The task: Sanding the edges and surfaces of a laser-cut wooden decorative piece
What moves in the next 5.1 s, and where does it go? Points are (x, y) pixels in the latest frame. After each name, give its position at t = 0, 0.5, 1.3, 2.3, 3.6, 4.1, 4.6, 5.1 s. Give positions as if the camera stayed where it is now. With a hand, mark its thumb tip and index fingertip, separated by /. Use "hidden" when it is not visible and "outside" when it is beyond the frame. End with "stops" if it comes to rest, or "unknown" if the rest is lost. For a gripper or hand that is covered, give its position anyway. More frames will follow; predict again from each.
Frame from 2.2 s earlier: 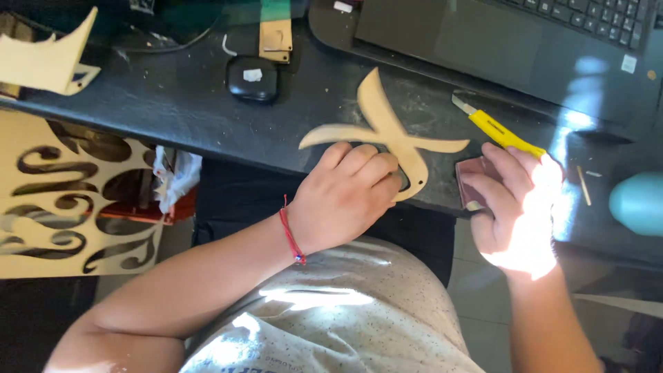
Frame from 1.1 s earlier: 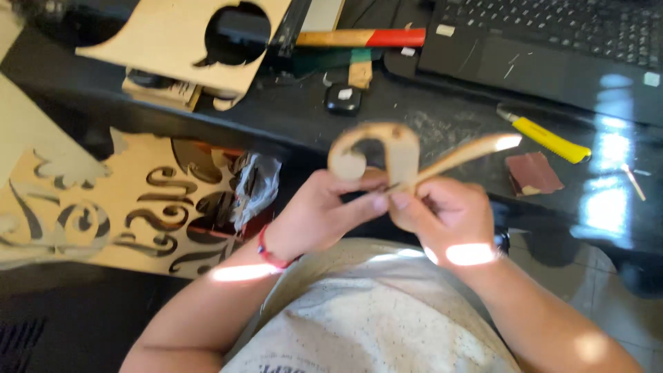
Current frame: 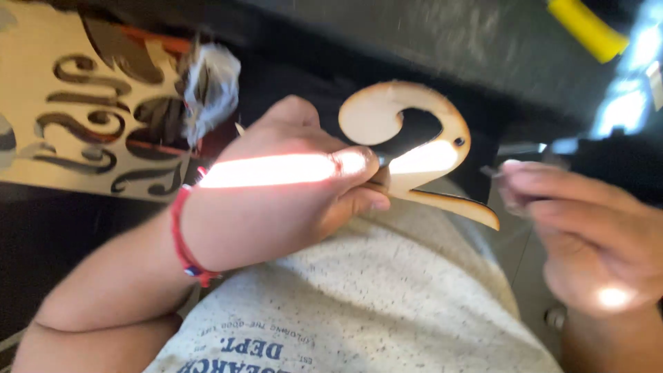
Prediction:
curly laser-cut wooden piece: (406, 174) (412, 222) (425, 189) (441, 171) (421, 205) (422, 203) (426, 219) (422, 211)
small reddish-brown sandpaper: (508, 189) (458, 254) (489, 225) (547, 235) (515, 244) (527, 244) (464, 245) (464, 239)
left hand: (389, 202)/(341, 187) (398, 240)/(349, 225) (406, 207)/(367, 201) (420, 193)/(366, 193) (401, 206)/(354, 210) (333, 146)/(337, 182) (396, 211)/(362, 220) (429, 240)/(386, 207)
right hand: (545, 220)/(542, 207) (469, 283)/(460, 260) (511, 253)/(482, 241) (509, 247)/(506, 208) (485, 247)/(494, 219) (497, 246)/(507, 220) (460, 272)/(464, 239) (477, 255)/(456, 228)

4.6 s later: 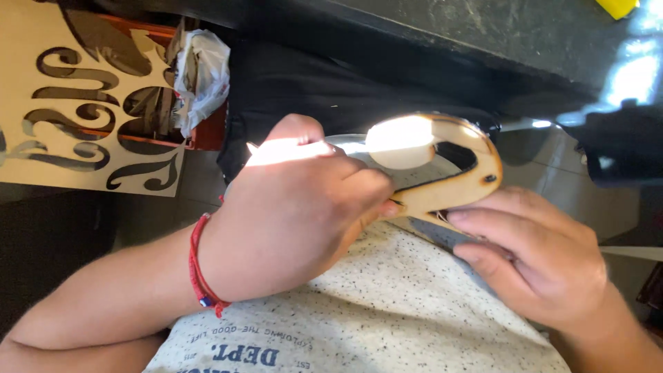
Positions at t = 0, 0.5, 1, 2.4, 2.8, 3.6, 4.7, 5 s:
curly laser-cut wooden piece: (416, 199) (410, 191) (416, 190) (437, 185) (437, 180) (434, 180) (436, 155) (439, 160)
small reddish-brown sandpaper: (456, 225) (457, 219) (456, 223) (445, 213) (455, 219) (438, 217) (499, 206) (491, 209)
left hand: (384, 191)/(349, 202) (418, 221)/(371, 188) (414, 218)/(379, 184) (437, 209)/(387, 191) (436, 203)/(386, 187) (438, 204)/(385, 189) (432, 193)/(387, 165) (434, 190)/(387, 159)
right hand: (454, 254)/(457, 219) (471, 235)/(450, 207) (477, 254)/(455, 233) (475, 231)/(455, 228) (486, 234)/(467, 240) (450, 227)/(438, 207) (509, 223)/(483, 208) (518, 217)/(482, 204)

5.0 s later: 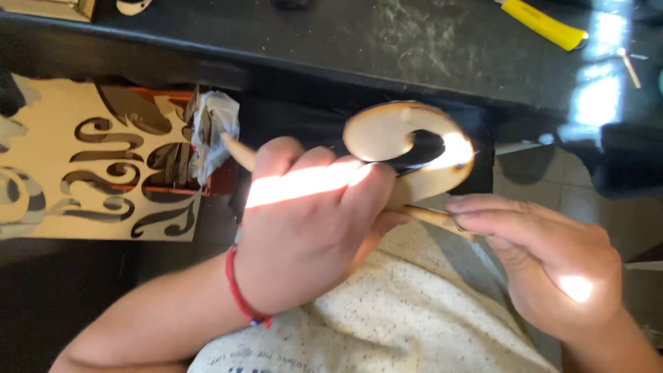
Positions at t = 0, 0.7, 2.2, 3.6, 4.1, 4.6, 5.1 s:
curly laser-cut wooden piece: (410, 188) (397, 174) (422, 201) (425, 178) (451, 193) (147, 208) hidden
small reddish-brown sandpaper: (464, 226) (468, 197) (439, 222) (559, 215) hidden hidden hidden
left hand: (412, 214)/(365, 191) (401, 199)/(354, 176) (412, 217)/(372, 195) (411, 203)/(369, 185) (460, 215)/(412, 172) (477, 248)/(456, 265) (477, 325)/(407, 289)
right hand: (486, 231)/(457, 222) (505, 223)/(474, 207) (472, 243)/(444, 213) (606, 240)/(561, 214) (468, 271)/(465, 228) (541, 289)/(539, 286) (607, 316)/(619, 302)

